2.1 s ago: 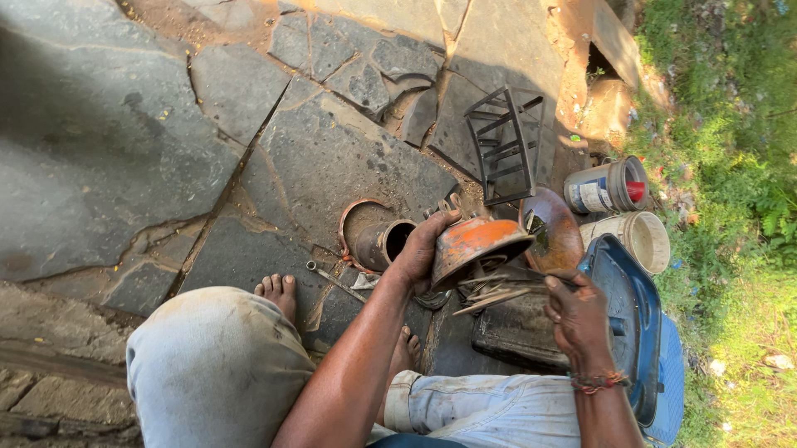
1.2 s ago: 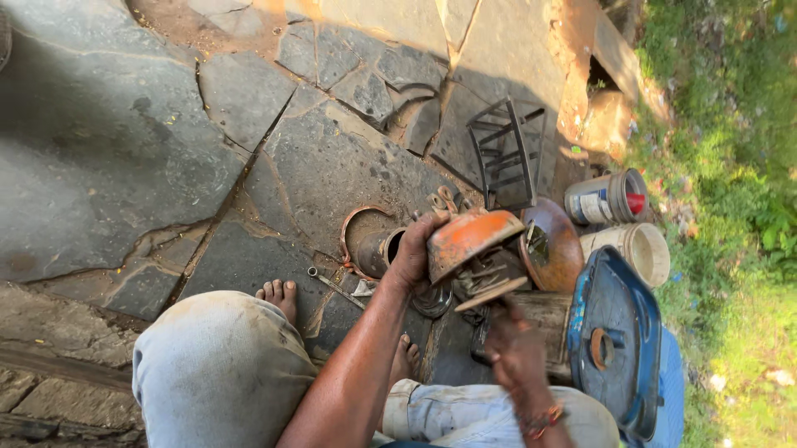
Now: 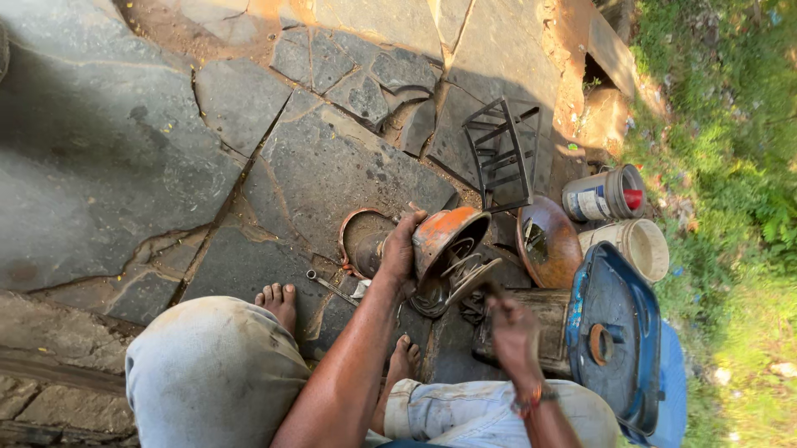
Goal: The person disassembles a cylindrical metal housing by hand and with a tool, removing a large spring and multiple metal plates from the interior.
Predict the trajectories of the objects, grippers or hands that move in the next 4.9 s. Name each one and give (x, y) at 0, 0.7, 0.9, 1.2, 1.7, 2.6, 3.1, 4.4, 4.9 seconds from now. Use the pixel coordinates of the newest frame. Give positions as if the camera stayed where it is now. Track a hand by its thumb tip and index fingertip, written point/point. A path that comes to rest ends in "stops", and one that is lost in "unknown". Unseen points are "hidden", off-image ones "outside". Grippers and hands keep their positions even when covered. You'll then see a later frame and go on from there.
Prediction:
orange metal housing with spring and disc: (451, 249) (458, 254) (446, 248) (443, 248) (444, 252) (437, 248) (432, 247) (416, 222) (420, 224)
flat metal scraper tool: (491, 289) (481, 298) (473, 300) (489, 287) (454, 312) (436, 315) (447, 308) (455, 284) (433, 284)
left hand: (420, 213)/(441, 221) (427, 219)/(450, 232) (413, 213)/(444, 223) (413, 210)/(441, 220) (417, 212)/(438, 224) (406, 208)/(432, 218) (387, 211)/(424, 214) (364, 212)/(398, 197) (374, 209)/(405, 197)
right hand: (485, 305)/(482, 304) (474, 312)/(472, 303) (468, 315)/(464, 304) (481, 306)/(477, 298) (466, 316)/(460, 310) (451, 323)/(441, 318) (454, 318)/(452, 303) (463, 305)/(460, 281) (448, 298)/(439, 288)

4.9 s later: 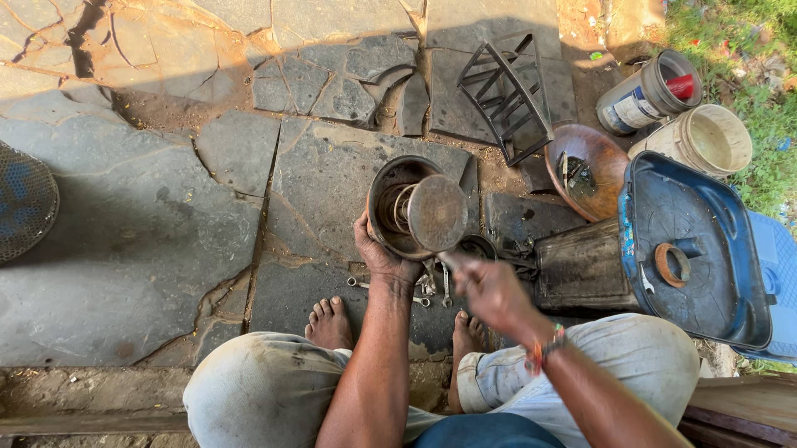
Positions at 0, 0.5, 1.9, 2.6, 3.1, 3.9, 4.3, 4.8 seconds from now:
orange metal housing with spring and disc: (413, 208) (416, 206) (410, 208) (420, 209) (417, 202) (408, 205) (405, 200) (442, 211)
flat metal scraper tool: (451, 260) (434, 259) (424, 262) (433, 264) (452, 250) (419, 252) (430, 248) (505, 227)
left hand: (364, 211)/(391, 188) (366, 213)/(394, 191) (362, 216)/(389, 193) (366, 212)/(392, 189) (371, 218)/(397, 196) (366, 218)/(390, 188) (360, 216)/(387, 185) (389, 204)/(419, 184)
right hand: (469, 269)/(458, 261) (446, 278)/(437, 270) (437, 280)/(434, 295) (438, 272)/(434, 279) (443, 261)/(440, 274) (442, 255)/(445, 261) (437, 267)/(437, 271) (476, 221)/(474, 213)

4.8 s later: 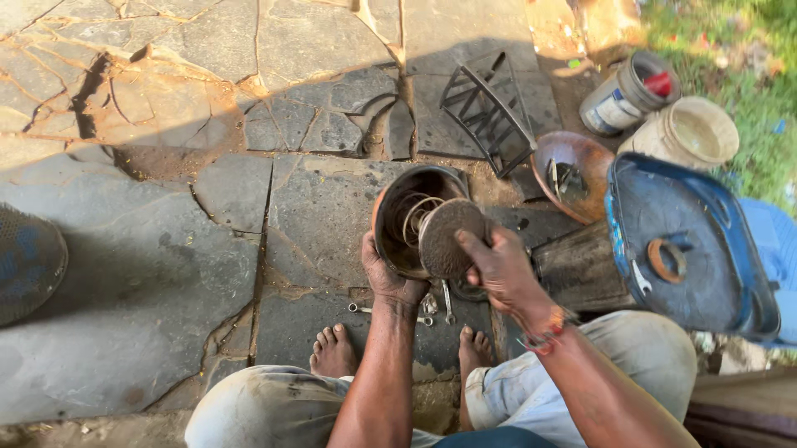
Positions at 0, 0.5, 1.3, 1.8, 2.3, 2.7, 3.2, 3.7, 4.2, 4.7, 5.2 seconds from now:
orange metal housing with spring and disc: (426, 224) (451, 236) (433, 224) (430, 232) (433, 231) (426, 231) (426, 231) (428, 229) (432, 230) stops
flat metal scraper tool: (488, 234) (488, 181) (509, 236) (464, 270) (454, 278) (480, 255) (463, 265) (442, 266) (446, 267) (471, 270) (445, 268)
left hand: (374, 222)/(401, 199) (396, 230)/(447, 222) (373, 215)/(415, 203) (381, 222)/(413, 206) (384, 225)/(416, 210) (373, 227)/(409, 209) (367, 229)/(403, 210) (378, 228)/(410, 209) (383, 229)/(416, 216) (383, 223)/(419, 211) (379, 223)/(414, 209)
right hand: (459, 231)/(458, 222) (468, 219)/(458, 207) (518, 238)/(516, 243) (483, 263)/(481, 263) (475, 276)/(470, 279) (472, 271)/(466, 276) (462, 274)/(461, 282) (467, 279)/(460, 287) (464, 282)/(466, 286) (470, 266)/(471, 274) (460, 285)/(452, 289)

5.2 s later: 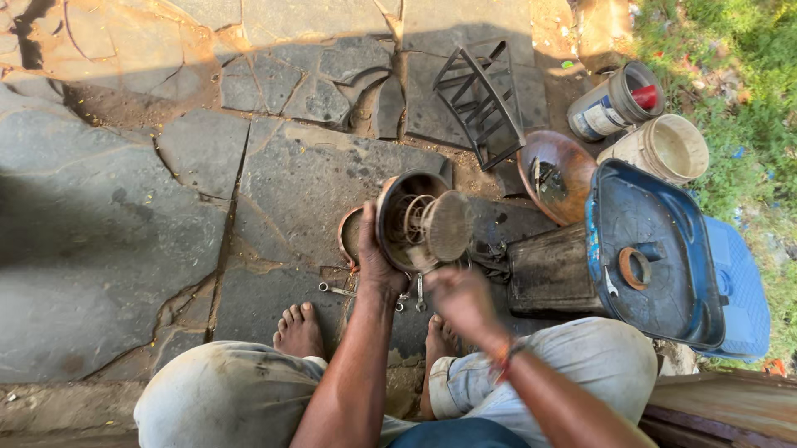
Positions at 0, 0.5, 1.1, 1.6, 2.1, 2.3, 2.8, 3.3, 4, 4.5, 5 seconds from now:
orange metal housing with spring and disc: (418, 221) (390, 204) (394, 219) (405, 215) (402, 211) (398, 203) (408, 212) (403, 210) (405, 210) (408, 204) (418, 223)
flat metal scraper tool: (423, 261) (440, 245) (459, 230) (469, 223) (423, 274) (477, 234) (478, 212) (451, 249) (460, 237) (457, 236) (458, 259)
left hand: (362, 209)/(398, 198) (331, 215)/(367, 187) (342, 214)/(378, 192) (347, 216)/(382, 201) (340, 215)/(379, 191) (341, 214)/(376, 190) (341, 199)/(383, 184) (344, 201)/(377, 184) (345, 205)/(374, 187) (348, 203)/(378, 186) (377, 205)/(404, 193)
right hand: (437, 280)/(428, 283) (435, 267)/(433, 276) (461, 221)/(471, 231) (468, 252)/(468, 258) (427, 291)/(431, 299) (469, 251)/(460, 259) (479, 226)/(476, 243) (452, 249)/(462, 265) (441, 256)/(440, 274) (443, 256)/(443, 265) (440, 269)/(453, 289)

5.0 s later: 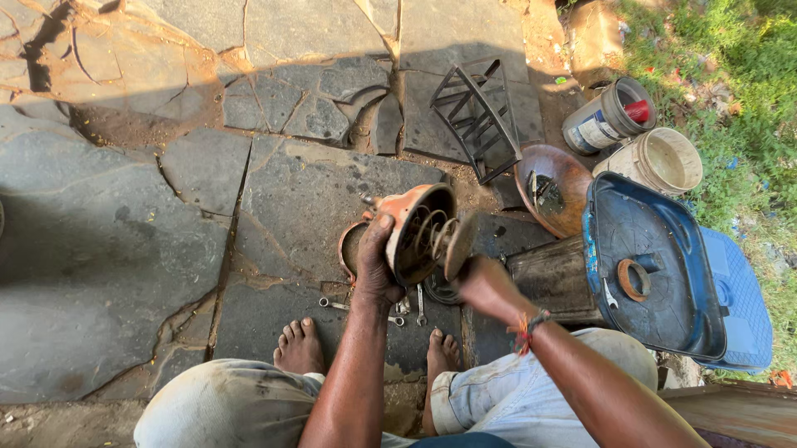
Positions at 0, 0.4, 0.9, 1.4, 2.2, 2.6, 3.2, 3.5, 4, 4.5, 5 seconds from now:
orange metal housing with spring and disc: (421, 234) (424, 229) (432, 240) (424, 239) (409, 217) (433, 217) (435, 230) (398, 212) (402, 216) (406, 219) (394, 215)
flat metal scraper tool: (460, 269) (461, 288) (451, 290) (440, 282) (471, 248) (477, 238) (485, 225) (489, 218) (455, 251) (446, 257) (445, 254)
left hand: (381, 217)/(406, 205) (381, 212)/(409, 194) (397, 219)/(409, 197) (375, 220)/(414, 206) (348, 218)/(388, 196) (365, 202)/(406, 188) (360, 220)/(422, 207) (337, 218)/(383, 194) (349, 215)/(376, 197) (355, 215)/(385, 198) (348, 225)/(370, 203)
right hand: (442, 279)/(456, 299) (472, 287)/(473, 296) (439, 292)/(439, 305) (428, 289)/(424, 312) (459, 264)/(456, 278) (461, 245)/(460, 238) (473, 245)/(475, 231) (486, 237)/(480, 249) (449, 267)/(447, 281) (439, 275)/(439, 281) (412, 285)/(412, 294)

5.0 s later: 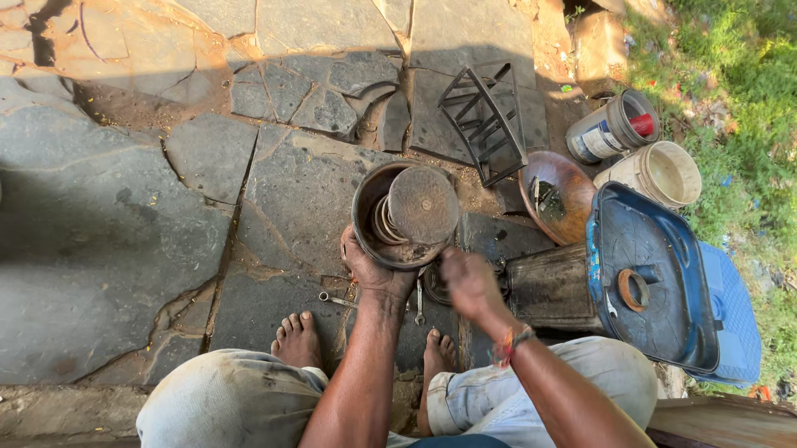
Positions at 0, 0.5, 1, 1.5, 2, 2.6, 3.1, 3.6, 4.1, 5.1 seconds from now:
orange metal housing with spring and disc: (403, 214) (397, 219) (398, 210) (416, 220) (416, 225) (420, 225) (420, 228) (425, 231) (423, 229) (413, 227)
flat metal scraper tool: (449, 257) (448, 253) (447, 250) (419, 270) (418, 271) (469, 277) (464, 264) (481, 236) (430, 250) (433, 283)
left hand: (356, 222)/(380, 201) (350, 228)/(375, 202) (344, 214)/(372, 193) (362, 213)/(389, 198) (364, 212)/(397, 197) (373, 214)/(403, 201) (373, 215)/(400, 205) (377, 215)/(404, 208) (373, 216)/(403, 206) (362, 218)/(392, 206)
right hand: (416, 285)/(415, 295) (430, 257)/(426, 272) (443, 254)/(449, 270) (420, 275)/(421, 295) (431, 271)/(430, 284) (473, 299)/(459, 294) (470, 271)/(462, 257) (482, 246)/(480, 237) (472, 268)/(466, 259) (440, 283)/(436, 269)

